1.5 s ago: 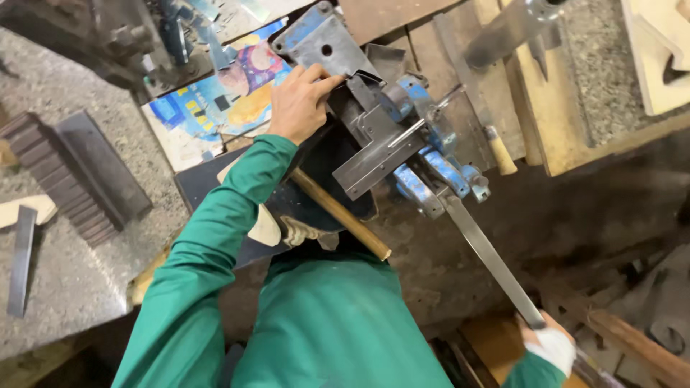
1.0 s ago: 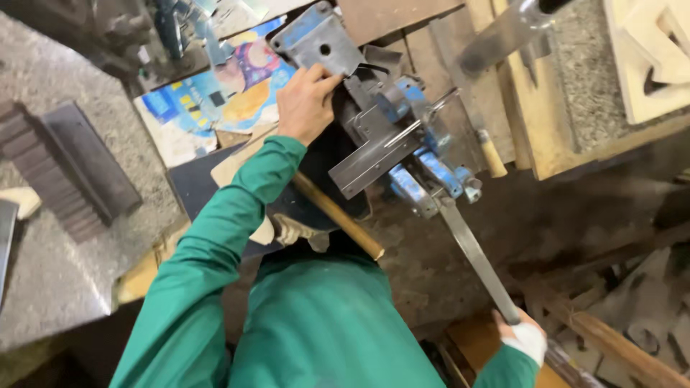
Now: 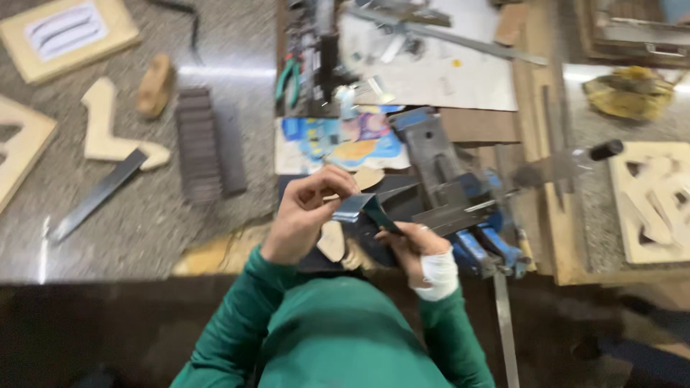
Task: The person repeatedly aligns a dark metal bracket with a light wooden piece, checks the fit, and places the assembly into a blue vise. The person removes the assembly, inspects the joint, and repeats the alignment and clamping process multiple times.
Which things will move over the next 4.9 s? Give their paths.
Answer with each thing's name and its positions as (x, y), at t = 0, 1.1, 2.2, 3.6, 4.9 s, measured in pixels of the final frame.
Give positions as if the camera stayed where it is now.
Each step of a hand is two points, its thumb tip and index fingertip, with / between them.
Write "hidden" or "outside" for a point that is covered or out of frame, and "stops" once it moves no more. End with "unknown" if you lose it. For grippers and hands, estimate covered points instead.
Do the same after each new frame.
dark bent steel strip: (372, 209) (322, 157) (324, 155) (376, 161) (347, 151)
light zigzag wooden template: (336, 224) (326, 196) (372, 180) (404, 182) (345, 176)
left hand: (354, 204)/(355, 198) (286, 244)/(288, 218) (307, 251)/(307, 230) (324, 259)/(333, 241) (355, 240)/(349, 212)
right hand: (391, 241)/(386, 227) (332, 235)/(351, 222) (373, 243)/(365, 214) (367, 259)/(382, 212) (359, 255)/(359, 230)

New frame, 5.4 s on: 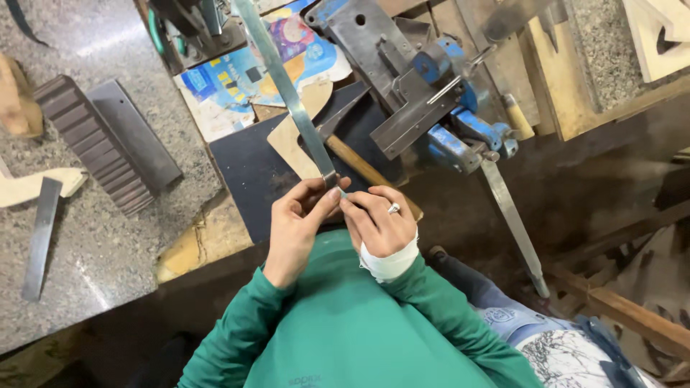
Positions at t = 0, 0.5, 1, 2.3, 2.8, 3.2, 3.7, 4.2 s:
dark bent steel strip: (289, 95) (366, 44) outside hidden hidden outside outside (392, 66)
long steel lever of the blue vise: (513, 224) (513, 224) (479, 218) (493, 213) (492, 218) (502, 219) (523, 219) (523, 219)
left hand: (334, 194)/(339, 180) (364, 124)/(365, 116) (374, 39)/(370, 28) (378, 33)/(384, 23) (372, 43)/(369, 42) (379, 38)/(375, 36) (389, 103)/(387, 75) (331, 218)/(339, 183)
right hand: (348, 203)/(346, 198) (427, 184)/(449, 166) (516, 273)/(529, 275) (528, 264)/(538, 272) (526, 272)/(534, 265) (530, 268)/(540, 268) (480, 160)/(483, 140) (363, 153)/(356, 140)

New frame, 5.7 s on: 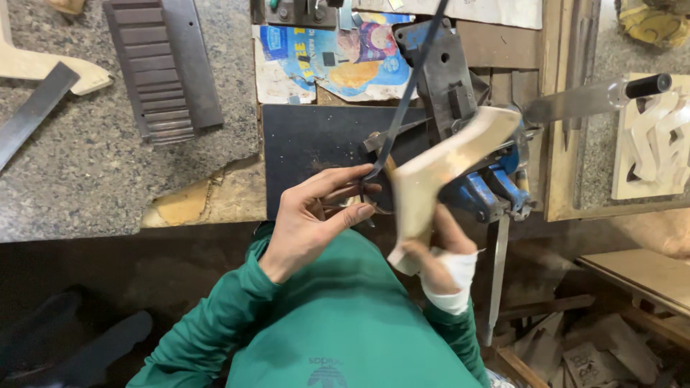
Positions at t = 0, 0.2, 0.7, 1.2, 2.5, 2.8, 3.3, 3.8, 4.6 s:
dark bent steel strip: (408, 97) (428, 101) (464, 118) (449, 119) (442, 127) (382, 105) (371, 91) (375, 145) (467, 66)
light zigzag wooden template: (426, 175) (482, 156) (482, 154) (480, 151) (468, 152) (408, 151) (339, 136) stops
long steel lever of the blue vise: (499, 275) (499, 275) (499, 275) (499, 275) (499, 275) (499, 275) (499, 275) (499, 275) (432, 274)
left hand: (367, 211)/(370, 167) (379, 227)/(383, 184) (384, 243)/(390, 199) (368, 242)/(384, 216) (364, 239)/(373, 225) (337, 208)/(344, 189) (377, 210)/(375, 175) (416, 207)/(456, 194) (466, 81)/(481, 62)
right hand: (408, 237)/(429, 193) (450, 207)/(460, 175) (432, 204)/(471, 157) (436, 216)/(468, 164) (425, 219)/(456, 164) (387, 197)/(405, 165) (384, 203)/(377, 192) (460, 208)/(442, 211) (450, 321)/(455, 325)

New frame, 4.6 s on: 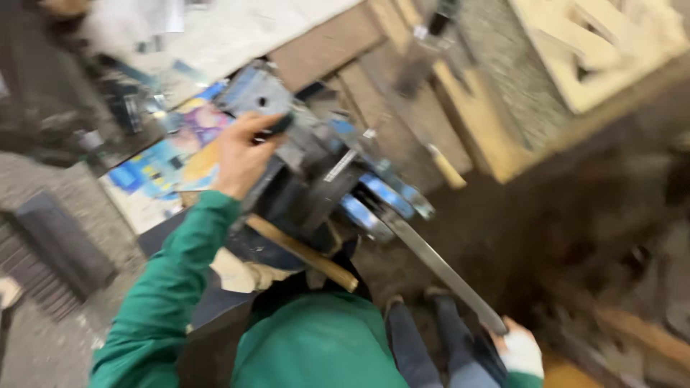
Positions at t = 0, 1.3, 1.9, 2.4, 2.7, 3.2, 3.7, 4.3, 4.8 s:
dark bent steel strip: (272, 129) (276, 112) (277, 116) (284, 118) (288, 120) (269, 152) (173, 316) (154, 290) (125, 222)
light zigzag wooden template: (229, 264) (229, 264) (229, 264) (229, 264) (229, 264) (229, 264) (229, 264) (229, 264) (225, 226)
long steel lever of the blue vise: (446, 275) (461, 275) (467, 274) (468, 281) (466, 276) (441, 260) (429, 290) stops
left hand: (282, 139)/(282, 116) (275, 117)/(283, 106) (264, 133)/(278, 114) (268, 136)/(282, 123) (273, 143)/(282, 132) (268, 180)/(258, 156) (124, 363)/(132, 328) (151, 340)/(156, 314) (162, 340)/(170, 306)
right hand: (484, 320)/(498, 319) (508, 330)/(521, 315) (510, 322)/(520, 318) (505, 320)/(517, 311) (502, 327)/(512, 320) (463, 278)/(477, 262) (255, 278)/(226, 278) (205, 275)/(189, 252) (252, 253)/(264, 232)

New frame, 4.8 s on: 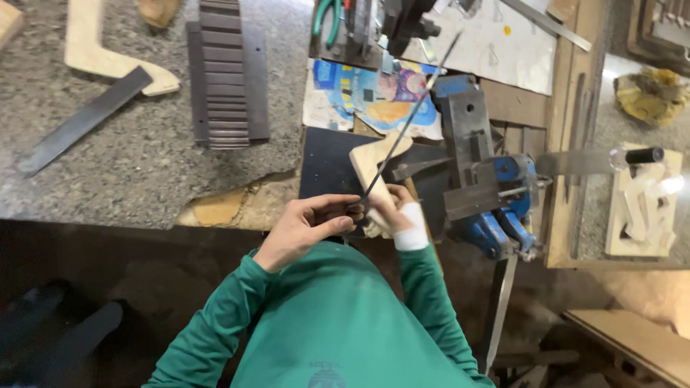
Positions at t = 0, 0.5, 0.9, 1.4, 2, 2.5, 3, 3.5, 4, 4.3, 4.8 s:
dark bent steel strip: (410, 119) (493, 138) (518, 155) (514, 157) (512, 157) (513, 159) (480, 155) (415, 133) (475, 121) (495, 101) (496, 105)
light zigzag wooden template: (369, 162) (493, 184) (511, 187) (506, 185) (499, 185) (506, 188) (480, 176) (347, 170) (332, 145) stops
long steel lever of the blue vise: (500, 310) (500, 310) (500, 310) (500, 310) (500, 310) (500, 310) (500, 310) (500, 310) (473, 303) (452, 312) (447, 319)
left hand: (347, 223)/(356, 200) (414, 244)/(423, 212) (429, 252)/(443, 218) (429, 252)/(445, 216) (428, 252)/(445, 216) (426, 250)/(445, 216) (410, 233)/(423, 207) (384, 196)/(390, 189) (437, 147)/(441, 136) (465, 118)/(469, 109) (468, 117)/(473, 111)
right hand: (378, 199)/(383, 188) (435, 243)/(461, 207) (447, 250)/(474, 213) (441, 250)/(469, 214) (440, 250)/(466, 212) (441, 249)/(469, 212) (428, 237)/(450, 205) (349, 222)/(349, 202) (458, 325)/(487, 319) (457, 355)/(465, 363) (469, 379)/(479, 373)

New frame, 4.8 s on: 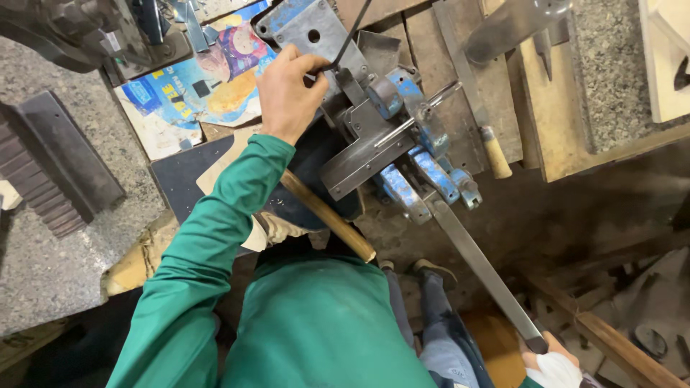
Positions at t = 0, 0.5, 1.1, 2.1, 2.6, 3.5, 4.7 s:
dark bent steel strip: (351, 32) (365, 25) (368, 40) (384, 14) (355, 29) (126, 217) (139, 215)
light zigzag wooden template: (216, 176) (216, 176) (216, 176) (216, 176) (216, 176) (216, 176) (261, 202)
long steel lever of the blue vise: (485, 273) (481, 258) (485, 260) (484, 260) (478, 267) (373, 377) (373, 377)
left hand: (323, 74)/(326, 61) (324, 74)/(327, 61) (323, 76)/(333, 64) (327, 74)/(334, 62) (314, 99)/(320, 80) (159, 309)/(164, 273) (173, 347)/(165, 314)
right hand: (520, 340)/(536, 328) (512, 320)/(521, 321) (511, 321)/(521, 321) (503, 314)/(514, 312) (486, 303)/(503, 288) (225, 242)/(235, 213) (225, 315)/(245, 243)

